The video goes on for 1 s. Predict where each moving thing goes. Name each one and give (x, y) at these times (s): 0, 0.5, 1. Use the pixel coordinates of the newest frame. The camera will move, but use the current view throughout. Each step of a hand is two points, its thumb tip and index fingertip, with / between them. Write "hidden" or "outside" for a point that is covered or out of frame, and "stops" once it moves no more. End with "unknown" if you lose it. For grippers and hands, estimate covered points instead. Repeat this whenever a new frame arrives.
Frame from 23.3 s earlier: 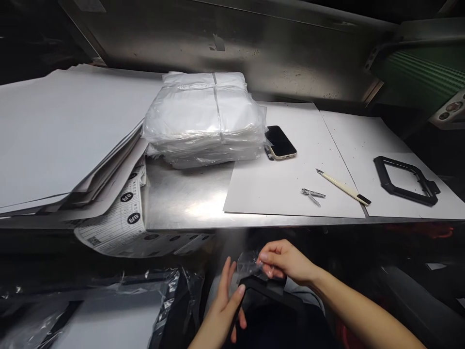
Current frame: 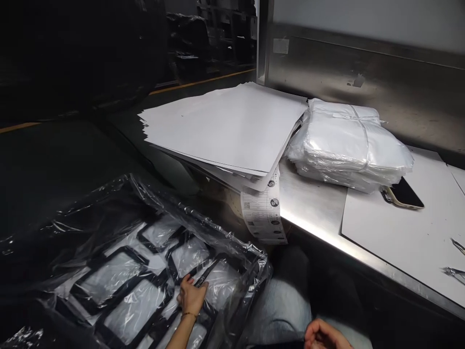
left hand: (202, 278)/(188, 275) (197, 327)/(188, 311) (214, 270)/(201, 265)

